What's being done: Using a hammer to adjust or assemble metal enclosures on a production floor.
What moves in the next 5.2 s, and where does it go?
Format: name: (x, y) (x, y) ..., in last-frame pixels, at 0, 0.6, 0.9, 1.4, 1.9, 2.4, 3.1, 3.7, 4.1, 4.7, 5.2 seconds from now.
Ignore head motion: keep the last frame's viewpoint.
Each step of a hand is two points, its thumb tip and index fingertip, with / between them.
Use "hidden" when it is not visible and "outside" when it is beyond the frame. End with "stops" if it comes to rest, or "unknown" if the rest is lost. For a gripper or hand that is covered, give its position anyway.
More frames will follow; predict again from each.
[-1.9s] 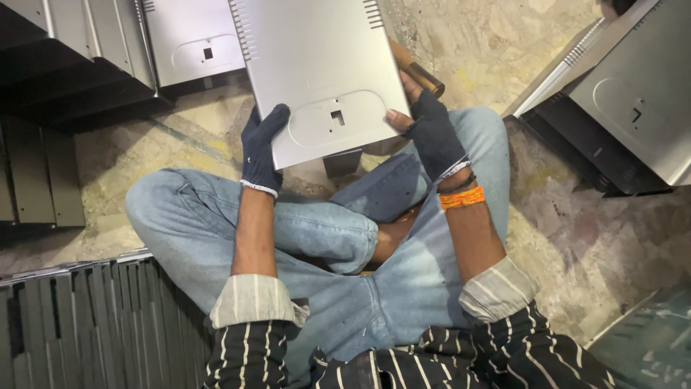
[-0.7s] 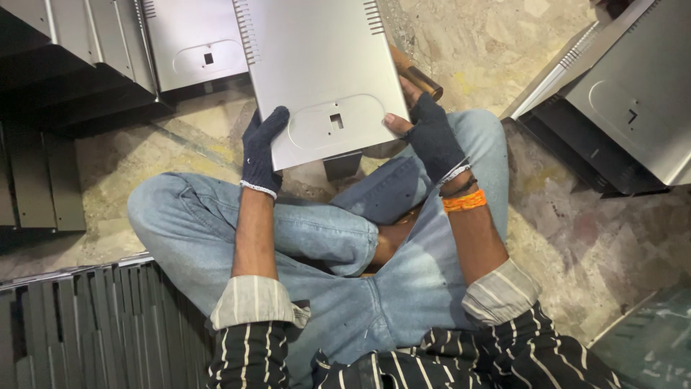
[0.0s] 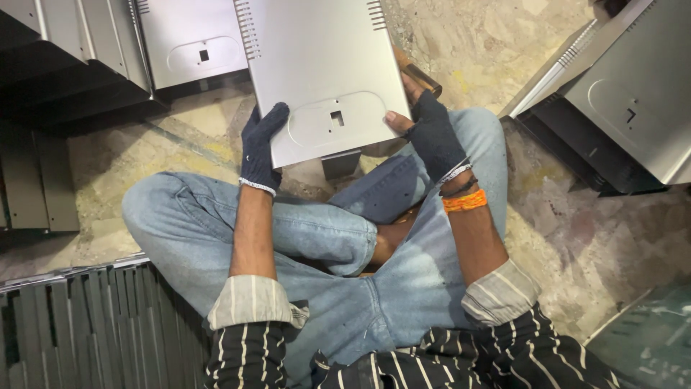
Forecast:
wooden-handled hammer: (404, 62) (401, 60) (405, 23) (405, 103) (397, 130) (398, 147) (388, 166) (400, 149) (532, 76) (423, 105) (483, 73)
right hand: (387, 117)/(400, 74) (399, 59)/(407, 57) (415, 46)/(420, 42) (401, 143)/(422, 124) (392, 160)/(412, 127) (388, 169)/(399, 145) (370, 181)/(395, 166) (397, 167)/(417, 156) (416, 145)/(448, 120) (383, 160)/(405, 140) (434, 107)/(462, 85)

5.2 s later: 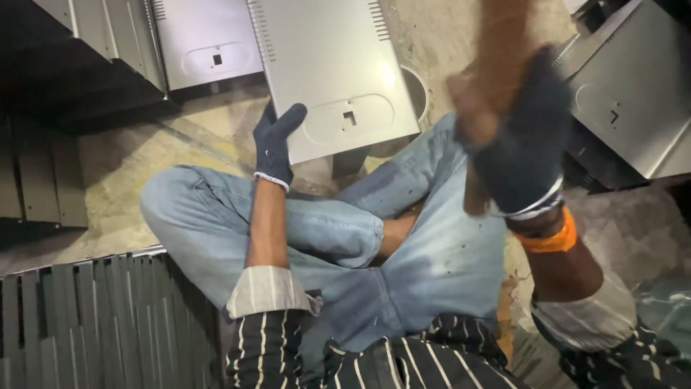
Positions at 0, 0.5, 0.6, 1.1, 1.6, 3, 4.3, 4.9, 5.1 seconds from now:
silver vented metal enclosure cover: (331, 65) (330, 63) (330, 63) (329, 60) (334, 68) outside (194, 15) (210, 27) (210, 27)
wooden-handled hammer: (497, 59) (439, 92) (508, 52) (406, 113) (411, 139) (391, 56) stops
left hand: (301, 110)/(295, 92) (302, 111)/(294, 93) (302, 111)/(294, 93) (303, 110)/(296, 91) (303, 111)/(296, 93) (256, 80)/(265, 71) (189, 66)/(198, 55) (249, 74)/(258, 64) (302, 87)/(303, 78)
right hand: (450, 94)/(474, 75) (418, 119)/(439, 117) (460, 83)/(471, 77) (388, 138)/(416, 128) (390, 147)/(407, 141) outside (254, 69)/(240, 51) (312, 49)/(306, 41) (360, 79)/(363, 82)

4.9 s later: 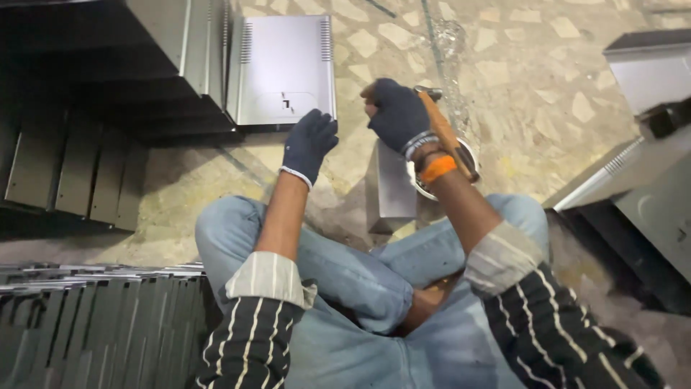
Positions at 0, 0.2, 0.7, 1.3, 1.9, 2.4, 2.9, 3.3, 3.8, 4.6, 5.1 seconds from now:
small metal screw: hidden hidden hidden hidden (405, 171) (387, 182) (375, 188) stops
small metal screw: hidden hidden hidden hidden hidden hidden hidden hidden (400, 168) (389, 155) (390, 152)
left hand: (310, 117)/(319, 110) (353, 134)/(355, 127) (356, 154)/(362, 141) (350, 153)/(358, 142) (342, 151)/(352, 142) (343, 152)/(352, 142) (344, 153)/(353, 144) (345, 154)/(355, 145) (348, 154)/(354, 145) stops
right hand: (369, 106)/(365, 99) (405, 135)/(407, 138) (408, 167)/(416, 155) (406, 154)/(411, 153) (417, 173)/(412, 174) (393, 183)/(384, 179) (377, 187)/(383, 184) (377, 188)/(382, 184) (408, 180)/(404, 162) (397, 162)/(394, 154) (394, 160)/(391, 143)

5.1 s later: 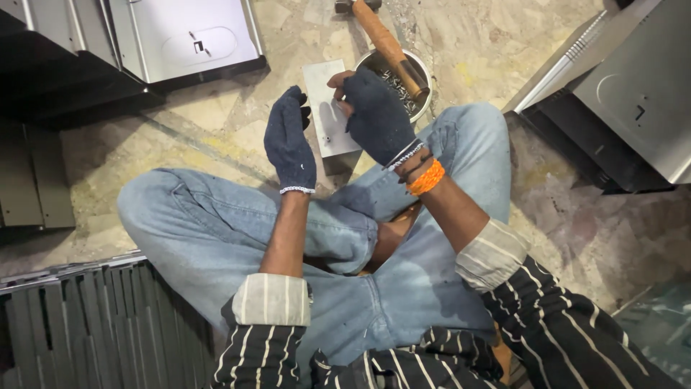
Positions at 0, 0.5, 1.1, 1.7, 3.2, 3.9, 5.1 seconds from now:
silver vented metal enclosure cover: (652, 86) (652, 86) (652, 86) (636, 96) (446, 39) (304, 83) (311, 91)
left hand: (287, 104)/(296, 91) (297, 97)/(290, 75) (567, 165)/(578, 132) (512, 126)/(515, 116) (381, 52)/(392, 33) (258, 106)/(258, 87) (259, 109)/(256, 88)
right hand: (342, 106)/(334, 87) (381, 110)/(378, 97) (593, 121)/(598, 126) (555, 115)/(570, 105) (655, 96)/(664, 48) (385, 127)/(402, 78) (379, 129)/(397, 88)

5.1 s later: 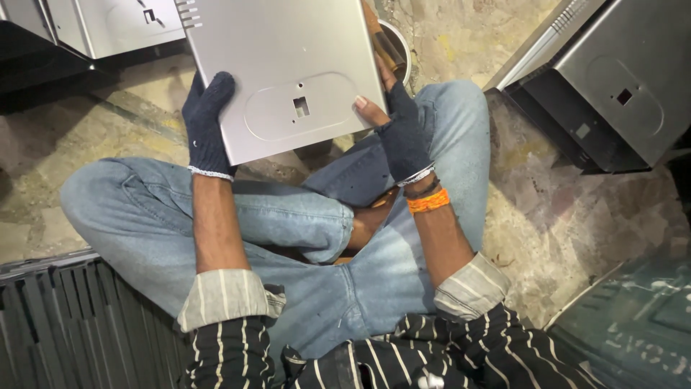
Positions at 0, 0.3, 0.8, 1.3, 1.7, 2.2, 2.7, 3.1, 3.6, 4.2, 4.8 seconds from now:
silver vented metal enclosure cover: (286, 63) (285, 51) (284, 50) (287, 49) (287, 45) (288, 23) (286, 22) (282, 31) (275, 43) stops
wooden-handled hammer: (374, 27) (374, 27) (374, 27) (374, 27) (374, 27) (373, 22) (439, 20) (403, 98) (358, 169) (354, 176) (360, 175)
left hand: (225, 81)/(221, 57) (224, 77)/(225, 55) (228, 75)/(228, 55) (229, 74)/(231, 55) (232, 76)/(232, 56) (239, 72)/(239, 52) (237, 70)/(237, 53) (236, 70)/(233, 53) (234, 74)/(230, 54) (236, 80)/(231, 58) (238, 80)/(232, 59)
right hand: (358, 102)/(377, 57) (362, 99)/(377, 57) (365, 98)/(374, 54) (367, 99)/(380, 53) (385, 74)/(389, 50) (365, 30)/(380, 26) (416, 96)/(422, 58) (378, 128)/(398, 100) (358, 195)/(369, 165) (342, 194)/(358, 175) (348, 190)/(364, 176)

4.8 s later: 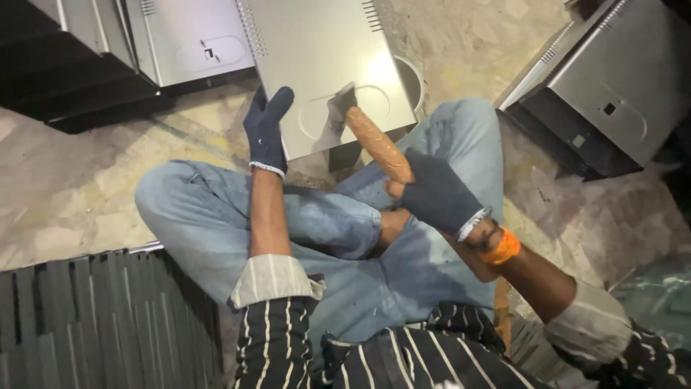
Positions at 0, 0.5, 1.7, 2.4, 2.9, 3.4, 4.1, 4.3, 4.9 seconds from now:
silver vented metal enclosure cover: (324, 61) (325, 63) (323, 60) (324, 59) (324, 61) (325, 63) outside outside outside
wooden-handled hammer: (399, 171) (402, 162) (406, 146) (414, 104) (395, 45) (418, 46) stops
left hand: (287, 93)/(280, 76) (286, 94)/(281, 80) (287, 92)/(280, 77) (287, 94)/(281, 79) (282, 97)/(281, 84) (282, 96)/(282, 85) (224, 92)/(242, 71) (258, 58)/(247, 21) (208, 42)/(208, 44)
right hand: (388, 184)/(401, 173) (386, 180)/(403, 165) (392, 146)/(408, 140) (388, 120)/(405, 126) (393, 70)/(390, 60) (384, 83)/(385, 74) (378, 9)/(366, 7) outside (255, 22)/(269, 14)

